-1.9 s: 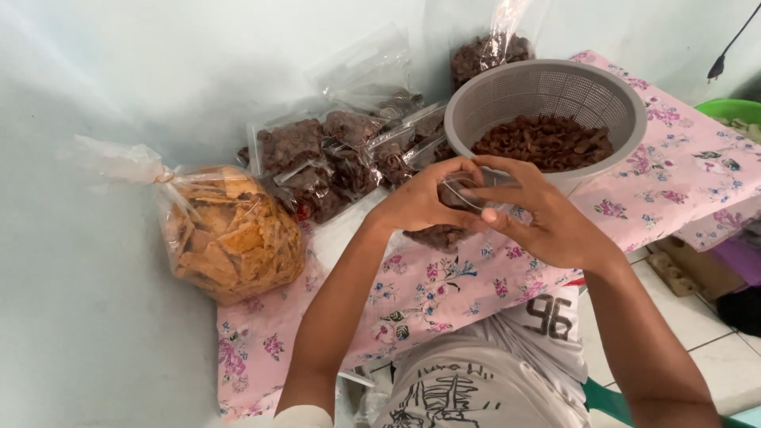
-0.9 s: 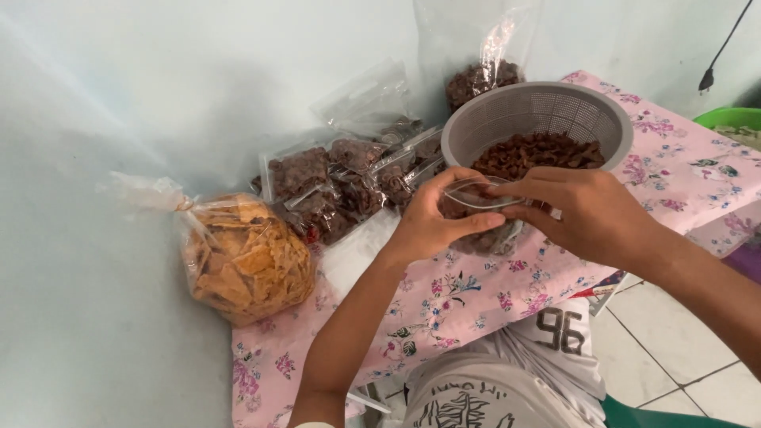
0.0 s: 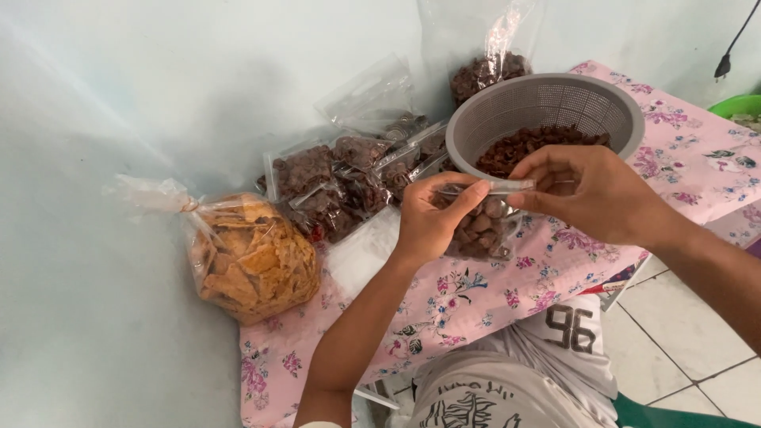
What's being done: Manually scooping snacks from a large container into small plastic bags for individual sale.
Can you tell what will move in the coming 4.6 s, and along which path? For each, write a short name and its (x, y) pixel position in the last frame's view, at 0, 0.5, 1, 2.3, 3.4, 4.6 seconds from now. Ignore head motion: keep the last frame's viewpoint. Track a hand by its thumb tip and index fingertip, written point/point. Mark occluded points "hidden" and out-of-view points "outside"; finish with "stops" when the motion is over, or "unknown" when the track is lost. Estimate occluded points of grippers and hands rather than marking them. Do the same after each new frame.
small clear zip bag of brown snacks: (483, 222) (482, 218) (484, 219) (482, 230) (492, 226) (482, 245)
left hand: (482, 187)/(488, 186) (487, 187)/(492, 184) (492, 190)/(490, 185) (494, 195)/(482, 170) (486, 205)/(484, 178) (502, 210)/(496, 197)
right hand: (513, 201)/(512, 186) (520, 200)/(520, 202) (527, 204)/(524, 198) (510, 218)/(515, 221) (501, 217)/(510, 218) (502, 229)/(502, 228)

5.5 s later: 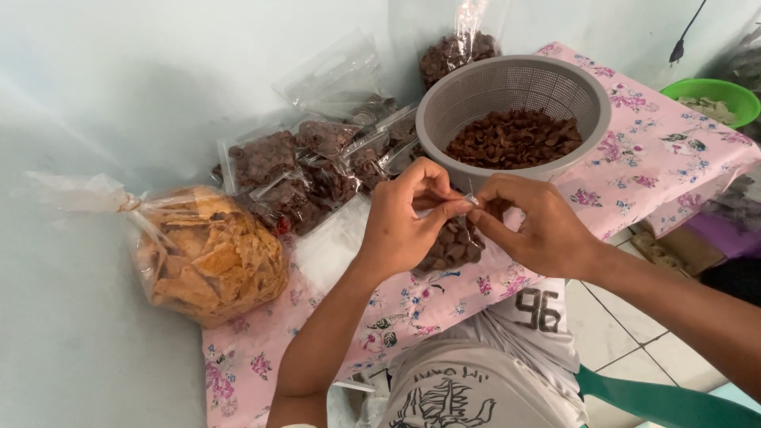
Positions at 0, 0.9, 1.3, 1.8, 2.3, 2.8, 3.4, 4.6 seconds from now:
small clear zip bag of brown snacks: (452, 240) (447, 232) (456, 229) (454, 222) (448, 216) (458, 229) (473, 218) (464, 236)
left hand: (465, 202)/(446, 194) (461, 193)/(443, 189) (476, 199)/(470, 178) (466, 187)/(450, 186) (455, 181)/(428, 194) (481, 195)/(452, 199) (487, 225)/(454, 192) (475, 257)/(458, 213)
right hand: (473, 216)/(473, 216) (461, 239)/(475, 240) (474, 221)/(479, 220) (467, 218)/(478, 217) (463, 248)/(468, 247) (477, 226)/(481, 225) (478, 203)/(477, 197) (480, 241)/(477, 233)

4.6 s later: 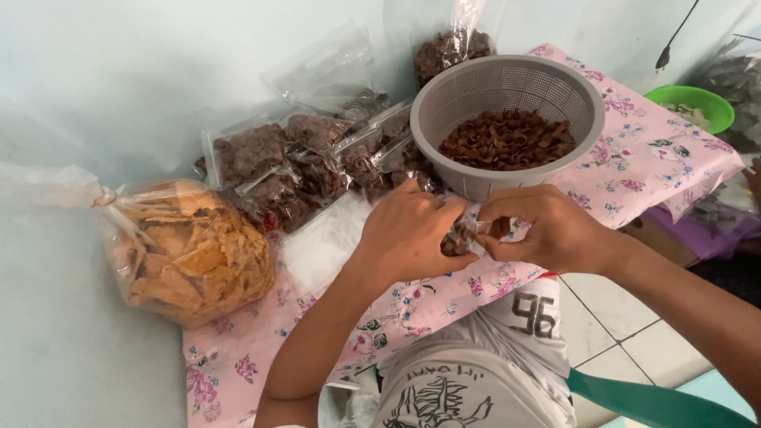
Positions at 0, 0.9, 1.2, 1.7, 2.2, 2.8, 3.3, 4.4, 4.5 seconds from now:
small clear zip bag of brown snacks: (459, 237) (442, 223) (414, 230) (281, 95) (239, 106) (262, 128) (309, 203) (290, 177) (285, 153)
small clear zip bag of brown snacks: (246, 155) (246, 155) (246, 155) (246, 155) hidden hidden (257, 127) (224, 136) (228, 136)
left hand: (472, 259)/(455, 215) (468, 257)/(439, 212) (426, 246)/(431, 218) (260, 109)/(263, 116) (228, 118)/(213, 111) (248, 131)/(213, 121) (262, 137)/(237, 125) (220, 118)/(229, 117) (215, 117)/(244, 124)
right hand: (479, 244)/(476, 235) (466, 255)/(469, 254) (460, 237)/(456, 230) (462, 237)/(451, 204) (461, 246)/(445, 203) (459, 247)/(441, 207) (426, 276)/(411, 260) (315, 202)/(300, 165) (317, 183)/(300, 146)

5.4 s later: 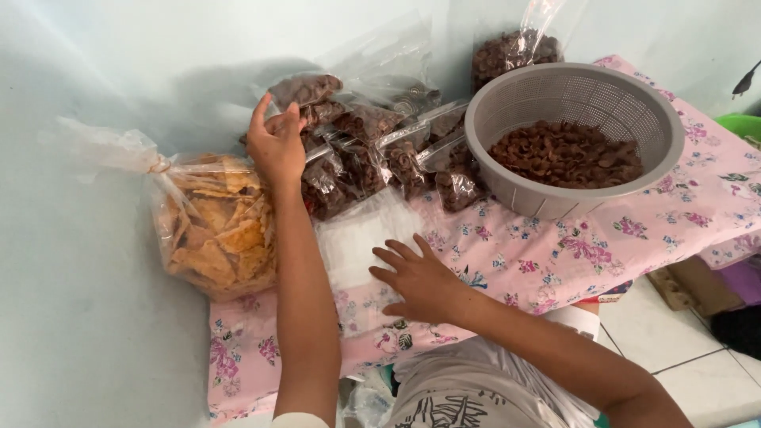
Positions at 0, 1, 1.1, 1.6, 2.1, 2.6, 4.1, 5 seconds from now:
small clear zip bag of brown snacks: (303, 92) (311, 95) (331, 226) (331, 226) (331, 226) (331, 226) (319, 256) (325, 124)
stack of empty clear plastic bags: (366, 247) (367, 243) (367, 243) (367, 243) (384, 280) (375, 266) (351, 292) (351, 292)
empty clear zip bag: hidden (410, 230) (419, 217) (449, 169) (397, 220) (397, 220) hidden hidden
left hand: (292, 107)/(267, 97) (331, 98)/(302, 81) (380, 138)/(362, 98) (399, 163)/(384, 136) (359, 154)/(345, 128) (357, 158)/(343, 129) (299, 202)/(293, 173) (334, 146)/(322, 98)
right hand: (386, 312)/(372, 272) (431, 216)/(422, 214) (457, 203)/(455, 195) (490, 203)/(505, 174) (396, 351)/(382, 295) (394, 310)/(381, 278) (336, 263)/(308, 223) (345, 133)/(371, 86)

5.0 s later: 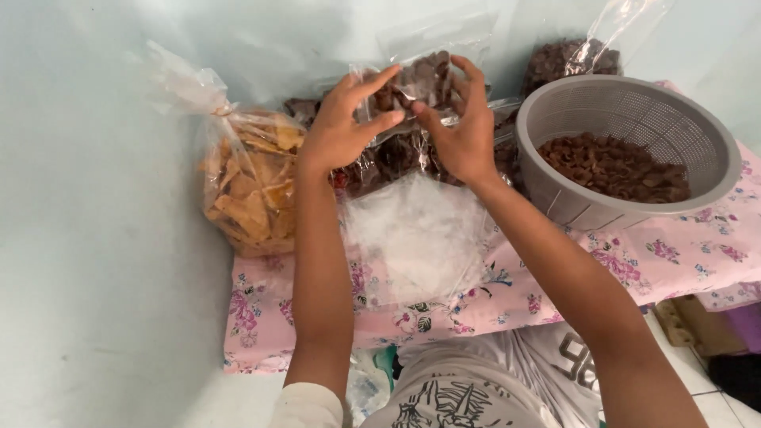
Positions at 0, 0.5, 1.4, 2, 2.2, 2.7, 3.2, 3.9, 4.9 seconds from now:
small clear zip bag of brown snacks: (416, 86) (360, 74) (379, 179) (379, 179) (379, 179) (379, 130) (373, 125) (306, 95) hidden
stack of empty clear plastic bags: (416, 241) (419, 225) (422, 227) (424, 219) (434, 212) (468, 208) stops
left hand: (401, 115)/(396, 67) (386, 86)/(346, 64) (395, 133)/(368, 83) (388, 109)/(362, 66) (409, 123)/(384, 99) (412, 187)/(418, 168) (385, 184)/(413, 151) (356, 80)/(318, 54) (324, 94)/(303, 106)
right hand: (414, 104)/(449, 61) (414, 288)/(416, 244) (430, 281)/(424, 231) (434, 278)/(421, 237) (442, 257)/(432, 232) (452, 250)/(442, 227) stops

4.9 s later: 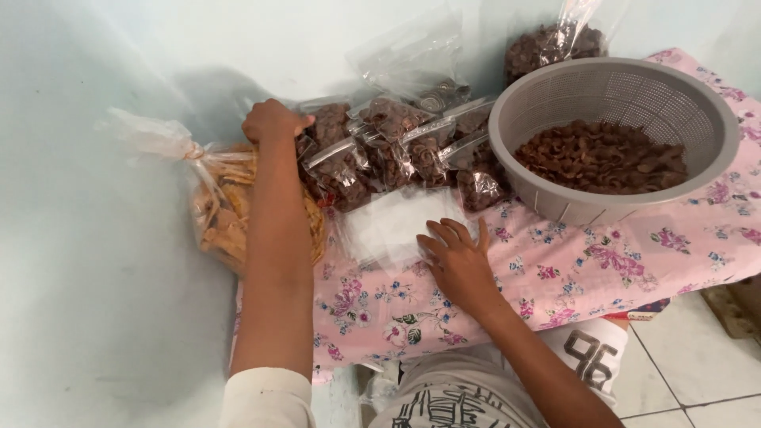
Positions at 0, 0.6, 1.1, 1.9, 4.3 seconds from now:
left hand: (304, 119)/(285, 133) (461, 182)/(460, 143) (422, 246)/(426, 208) (403, 219)/(400, 202) outside
right hand: (430, 263)/(418, 241) (431, 247)/(423, 241) (451, 243)/(457, 215) (428, 235)/(420, 211) (569, 128)/(589, 128)

